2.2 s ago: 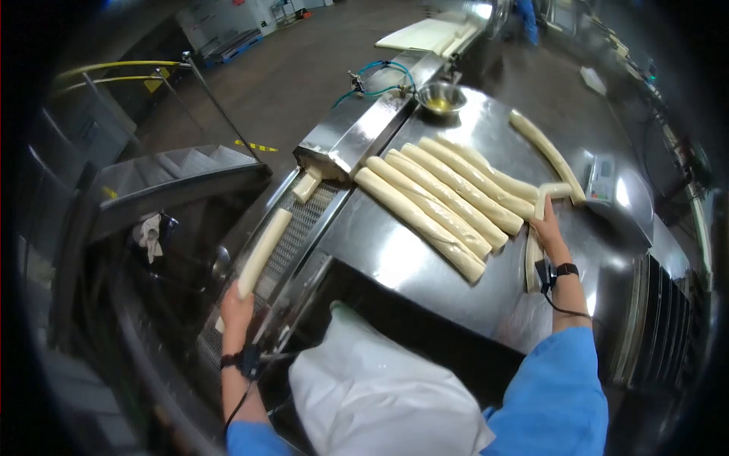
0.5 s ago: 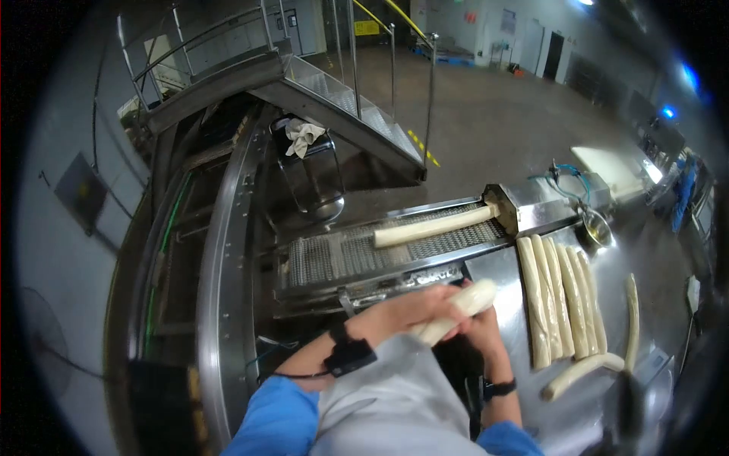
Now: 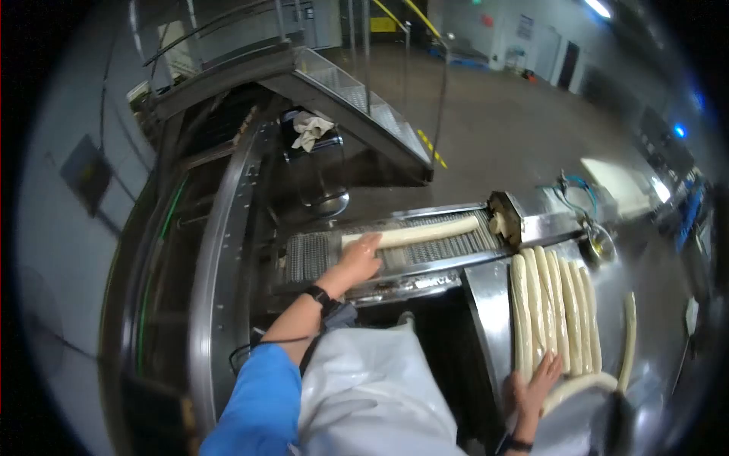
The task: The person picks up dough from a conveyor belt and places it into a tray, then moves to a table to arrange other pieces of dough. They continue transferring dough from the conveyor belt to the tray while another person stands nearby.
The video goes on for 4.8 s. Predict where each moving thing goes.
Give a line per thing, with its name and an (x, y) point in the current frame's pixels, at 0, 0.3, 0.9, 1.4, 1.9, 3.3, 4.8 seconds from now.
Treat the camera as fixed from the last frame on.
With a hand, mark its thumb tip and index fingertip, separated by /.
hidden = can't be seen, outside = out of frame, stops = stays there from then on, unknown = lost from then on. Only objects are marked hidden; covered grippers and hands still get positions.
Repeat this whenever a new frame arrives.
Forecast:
pale dough log: (522, 319) (515, 302) (515, 302) (515, 302) (514, 297) (505, 299) (139, 304)
pale dough log: (412, 235) (393, 237) (365, 263) (343, 266) (172, 180) (132, 360) (132, 360)
pale dough log: hidden (464, 231) (464, 231) (464, 231) (464, 231) (252, 232) (139, 326)
pale dough log: (535, 310) (535, 310) (535, 310) (535, 310) (530, 294) (525, 294) (157, 265)
pale dough log: (548, 308) (548, 308) (548, 308) (548, 308) (544, 291) (539, 291) (162, 238)
left hand: (379, 261)/(380, 237) (348, 256)/(345, 237) (343, 281)/(342, 261) (325, 265)/(336, 273) (176, 165)/(185, 165) (257, 222)/(258, 219) (167, 318)/(159, 313)
right hand: (515, 375)/(549, 353) (515, 368)/(549, 340) (512, 364)/(527, 333) (511, 362)/(525, 326) (515, 360)/(529, 327) (508, 353)/(523, 328) (315, 235)/(308, 215)

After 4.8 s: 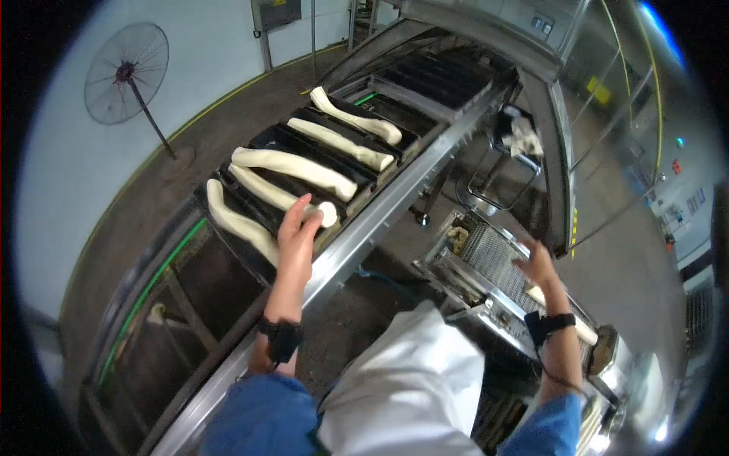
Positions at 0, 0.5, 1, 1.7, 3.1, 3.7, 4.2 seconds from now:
pale dough log: (294, 168) (294, 168) (293, 156) (300, 152) (300, 152) hidden hidden
pale dough log: (276, 196) (261, 200) (253, 203) (253, 203) (253, 203) hidden hidden
pale dough log: (355, 119) (355, 119) (355, 119) (370, 118) (444, 70) hidden hidden
pale dough log: (566, 316) (590, 289) (620, 324) (641, 305) (683, 296) stops
pale dough log: hidden (625, 325) (625, 325) (625, 325) (672, 272) (684, 290) (692, 284)
left hand: (316, 212)/(304, 195) (308, 232)/(278, 190) (299, 137)/(273, 131) (377, 96)/(354, 108) (539, 121)/(542, 112) (504, 121)/(509, 115) (507, 118)/(509, 114)
right hand: (515, 261)/(520, 238) (548, 284)/(553, 269) (631, 342)/(634, 344) (621, 319)/(628, 327) (666, 323)/(666, 334) (651, 343)/(666, 352) (654, 338)/(662, 343)

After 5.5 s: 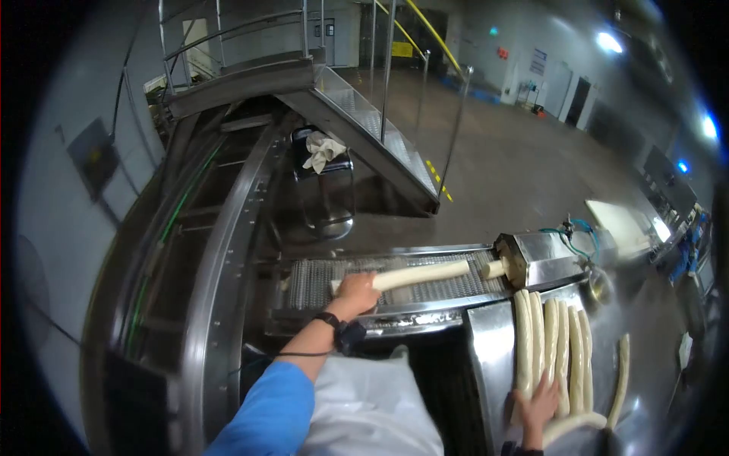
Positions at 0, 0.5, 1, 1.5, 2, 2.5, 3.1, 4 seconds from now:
pale dough log: (404, 277) (376, 295) (347, 295) (465, 342) (516, 346) (514, 340) stops
pale dough log: (497, 269) (497, 269) (497, 269) (497, 269) (497, 269) (408, 279) (371, 292) (350, 269)
left hand: (379, 294)/(377, 278) (339, 311)/(335, 293) (307, 309)/(300, 296) (468, 364)/(472, 350) (419, 302)/(417, 282) (363, 295)/(364, 280) (332, 311)/(332, 293) (349, 268)/(363, 258)
right hand: (514, 398)/(548, 372) (520, 401)/(549, 367) (524, 416)/(553, 384) (457, 364)/(476, 336) (514, 409)/(544, 387) (506, 397)/(544, 379) (510, 404)/(529, 375) (511, 401)/(528, 372)

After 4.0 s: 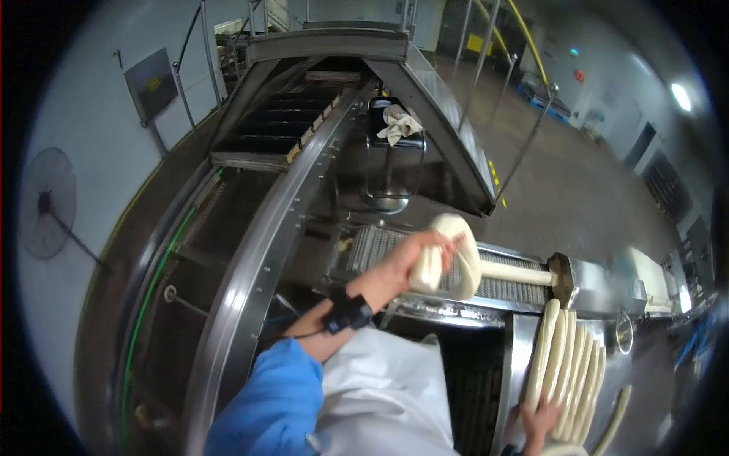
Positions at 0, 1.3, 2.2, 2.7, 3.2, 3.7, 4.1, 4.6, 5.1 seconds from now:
pale dough log: (566, 359) (566, 359) (558, 358) (382, 226) (181, 219) stops
pale dough log: (555, 357) (555, 357) (546, 355) (366, 258) (166, 246) (166, 246) (166, 246) (166, 246) hidden
pale dough log: (541, 353) (541, 351) (538, 346) (392, 276) (143, 279) (143, 279) (143, 279) hidden hidden
pale dough log: (448, 245) (213, 204) (170, 258) (145, 298) (126, 349) (126, 349) (126, 349) hidden hidden
pale dough log: (515, 274) (461, 283) (120, 295) (120, 295) (120, 295) (120, 295) (120, 295) hidden hidden
pale dough log: hidden (525, 272) (525, 272) (525, 272) (525, 272) (467, 261) (528, 286) (563, 379) (565, 362)
left hand: (441, 244)/(451, 238) (444, 290)/(449, 282) (197, 230)/(190, 243) (188, 277)/(170, 278) (208, 269)/(195, 257) (246, 261)/(237, 246) (275, 260)/(273, 246) (279, 249)/(284, 238) (275, 255)/(280, 246)
right hand: (522, 413)/(545, 390) (525, 404)/(544, 386) (524, 386)/(530, 380) (507, 188)/(485, 182) (361, 225)/(357, 199) (423, 271)/(423, 250) (544, 299)/(550, 290) (541, 422)/(556, 422) (554, 388)/(584, 372)

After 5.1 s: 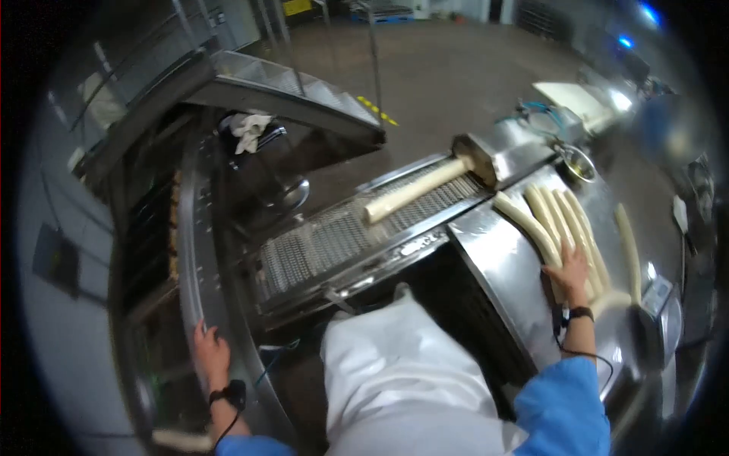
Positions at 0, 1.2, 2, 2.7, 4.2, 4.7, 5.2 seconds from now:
pale dough log: (540, 237) (531, 257) stops
pale dough log: (418, 188) (357, 215) (324, 259) (545, 259) (675, 317) (676, 314) (674, 309)
pale dough log: hidden (437, 187) (437, 187) (437, 187) (351, 218) (344, 228) (335, 240)
left hand: (217, 342)/(214, 332) (324, 244)/(312, 224) (293, 290)/(282, 275) (523, 276)/(510, 240) (327, 258)/(310, 239) unknown
right hand: (545, 273)/(564, 238) (539, 307)/(566, 270) (542, 300)/(559, 263) (529, 288)/(528, 260) (678, 334)/(690, 328) unknown

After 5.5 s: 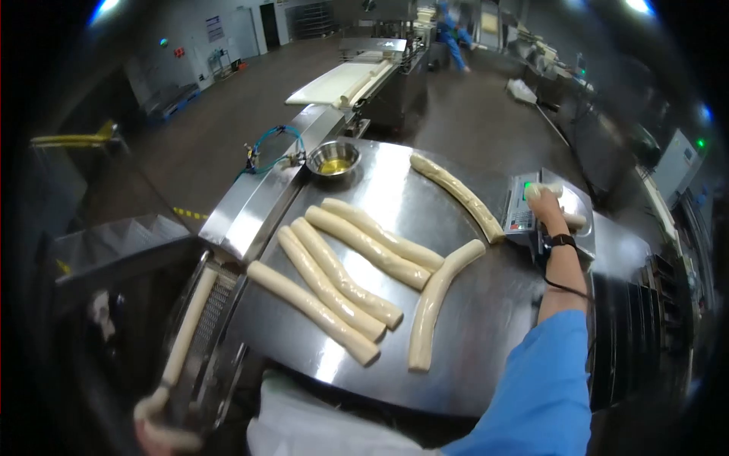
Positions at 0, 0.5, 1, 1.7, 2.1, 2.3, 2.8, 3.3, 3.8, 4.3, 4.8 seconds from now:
pale dough log: (314, 311) (314, 311) (306, 302) (294, 289) (293, 301) (286, 294) (254, 327) hidden hidden hidden hidden
pale dough log: (543, 198) (462, 195) (436, 228) (436, 228) hidden hidden hidden hidden hidden hidden hidden
pale dough log: (157, 420) (171, 427) (279, 297) (290, 303) (288, 316) (282, 312) (250, 337) hidden hidden hidden hidden
pale dough log: (189, 325) (189, 325) (189, 325) (169, 421) hidden hidden hidden hidden hidden hidden hidden
pale dough log: hidden (221, 275) (221, 275) (221, 275) (221, 275) (221, 275) (221, 275) (221, 275) (221, 275) (148, 369) hidden
pale dough log: (327, 287) (327, 287) (327, 287) (295, 277) (289, 291) (283, 286) (174, 425) hidden hidden hidden hidden
left hand: (152, 417)/(154, 403) (142, 408)/(147, 401) (253, 344)/(260, 330) (178, 443)/(171, 438) unknown
right hand: (531, 203)/(535, 195) (457, 216)/(452, 200) (285, 346)/(275, 304) (335, 333)/(308, 290) (336, 347)/(318, 315) (335, 346)/(319, 308) (264, 346)/(277, 327) unknown

